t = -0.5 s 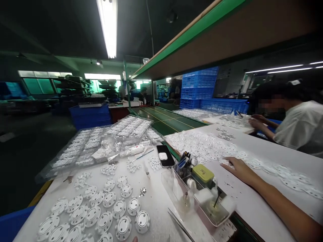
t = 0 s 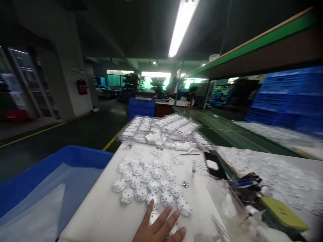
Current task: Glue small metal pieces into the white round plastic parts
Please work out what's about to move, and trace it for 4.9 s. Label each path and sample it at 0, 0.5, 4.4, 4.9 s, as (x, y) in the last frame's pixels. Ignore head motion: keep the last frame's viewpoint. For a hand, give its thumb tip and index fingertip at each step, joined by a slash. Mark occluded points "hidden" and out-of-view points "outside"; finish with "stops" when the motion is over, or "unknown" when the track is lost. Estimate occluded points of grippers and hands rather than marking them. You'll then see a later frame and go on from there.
white round plastic part: (254, 234) (126, 237) hidden hidden
left hand: outside/(184, 230) (88, 231)/(97, 197) unknown

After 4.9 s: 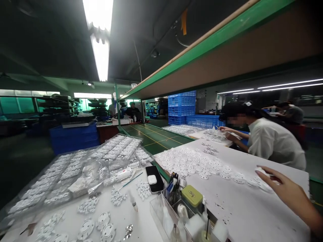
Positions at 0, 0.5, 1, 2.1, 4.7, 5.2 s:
white round plastic part: (264, 176) (37, 220) outside hidden hidden hidden
right hand: (255, 170)/(256, 169) outside/(8, 229) outside unknown

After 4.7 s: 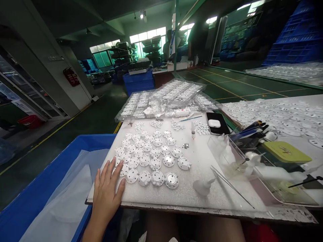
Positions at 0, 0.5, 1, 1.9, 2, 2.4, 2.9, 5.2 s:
translucent glue squeeze bottle: (202, 187) (205, 187) (159, 169) (159, 168) (169, 163) (203, 154) stops
white round plastic part: hidden hidden outside (201, 184) (203, 186) (203, 186) (204, 190) (188, 183)
left hand: (122, 177)/(122, 161) (211, 203)/(210, 174) (169, 170)/(162, 160) (166, 168)/(166, 165) (175, 168)/(176, 164) (206, 160)/(207, 152) (211, 205)/(201, 182) unknown

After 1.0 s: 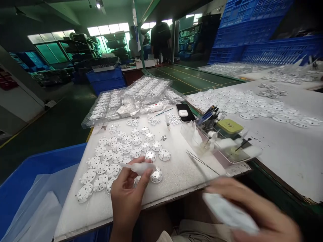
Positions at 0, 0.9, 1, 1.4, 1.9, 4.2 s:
translucent glue squeeze bottle: (141, 168) (141, 168) (150, 159) (179, 141) stops
white round plastic part: (230, 214) (181, 169) (183, 170) (183, 170) (184, 172) (171, 171)
left hand: (150, 166)/(143, 158) (148, 165)/(148, 162) (157, 162)/(157, 158) (182, 146)/(182, 139) (191, 183)/(181, 167) unknown
right hand: (202, 217)/(195, 192) (183, 181)/(175, 177) (186, 186)/(177, 183) (195, 197)/(192, 207) (201, 170)/(197, 162) (169, 102)/(168, 97)

